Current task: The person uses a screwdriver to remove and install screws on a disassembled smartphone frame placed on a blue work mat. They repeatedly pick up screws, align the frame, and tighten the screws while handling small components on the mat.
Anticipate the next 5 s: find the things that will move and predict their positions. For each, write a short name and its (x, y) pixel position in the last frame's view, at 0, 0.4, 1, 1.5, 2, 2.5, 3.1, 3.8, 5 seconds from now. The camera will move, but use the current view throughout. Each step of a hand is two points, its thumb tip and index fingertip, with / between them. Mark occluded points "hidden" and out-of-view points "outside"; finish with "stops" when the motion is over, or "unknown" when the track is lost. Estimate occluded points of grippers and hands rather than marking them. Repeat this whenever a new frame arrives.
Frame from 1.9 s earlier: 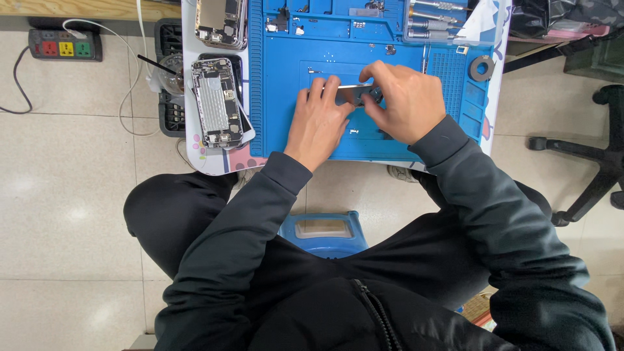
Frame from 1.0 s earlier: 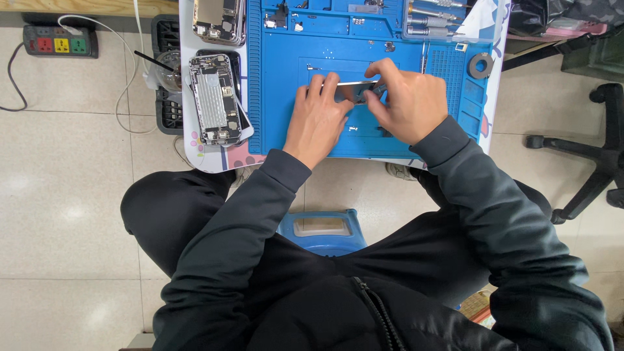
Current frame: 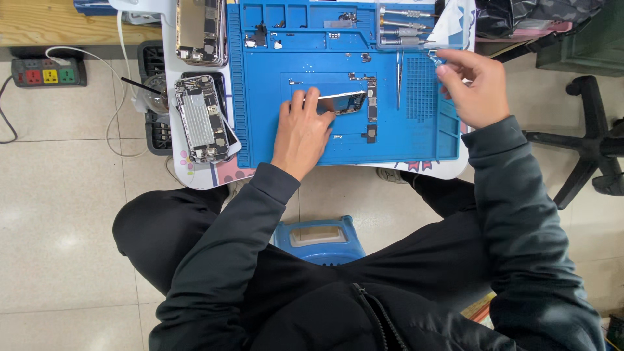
blue precision screwdriver: (440, 62) (449, 73) (440, 80) (438, 79) (435, 78) (431, 77) (438, 78) (424, 77) (381, 84)
right hand: (441, 67)/(437, 54) (437, 64)/(434, 69) (426, 73)/(425, 73) (426, 73)/(424, 71) (424, 73)/(420, 69) (428, 75)/(422, 70) (430, 78)/(422, 68) (410, 77)/(412, 67) (364, 91)/(370, 84)

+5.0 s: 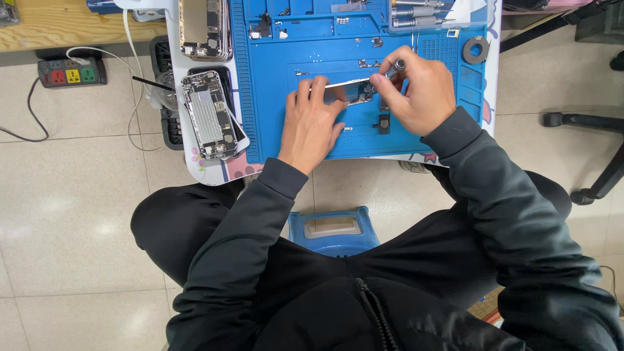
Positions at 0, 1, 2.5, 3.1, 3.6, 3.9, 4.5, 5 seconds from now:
blue precision screwdriver: (392, 71) (378, 78) (377, 79) (372, 76) (374, 78) (374, 74) (376, 79) (377, 82)
right hand: (373, 80)/(380, 71) (361, 84)/(368, 78) (361, 81)/(368, 73) (356, 74)/(370, 74) (366, 77)/(371, 74) (361, 73)/(371, 70) (362, 81)/(352, 74) (363, 78)/(360, 59)

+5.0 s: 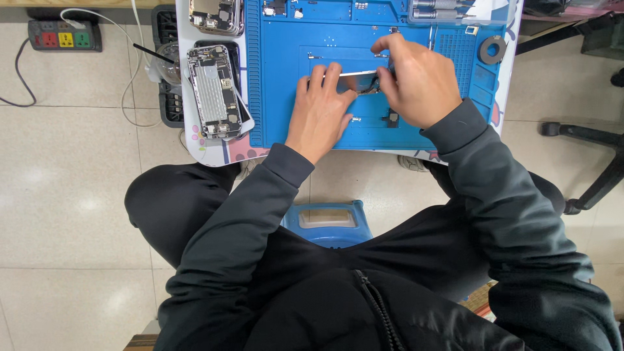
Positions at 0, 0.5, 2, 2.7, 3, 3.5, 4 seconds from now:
right hand: (378, 67)/(377, 47) (378, 63)/(377, 48) (374, 64)/(376, 56) (378, 72)/(376, 58) stops

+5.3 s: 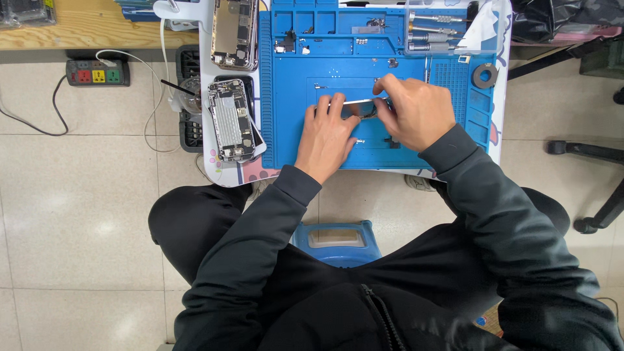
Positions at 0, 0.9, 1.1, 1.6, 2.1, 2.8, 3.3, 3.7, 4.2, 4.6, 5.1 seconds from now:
blue precision screwdriver: (389, 103) (389, 104) (389, 104) (390, 106) (407, 103) (477, 68) (480, 80) (470, 76) (467, 74) stops
right hand: (378, 98)/(378, 93) (377, 98)/(379, 91) (378, 102)/(378, 93) (379, 102)/(379, 93) (395, 107)/(398, 91) (477, 76)/(472, 55) (465, 72)/(466, 69) (457, 69)/(459, 66) (457, 71)/(457, 66) (456, 73)/(456, 64) (457, 74)/(451, 64)

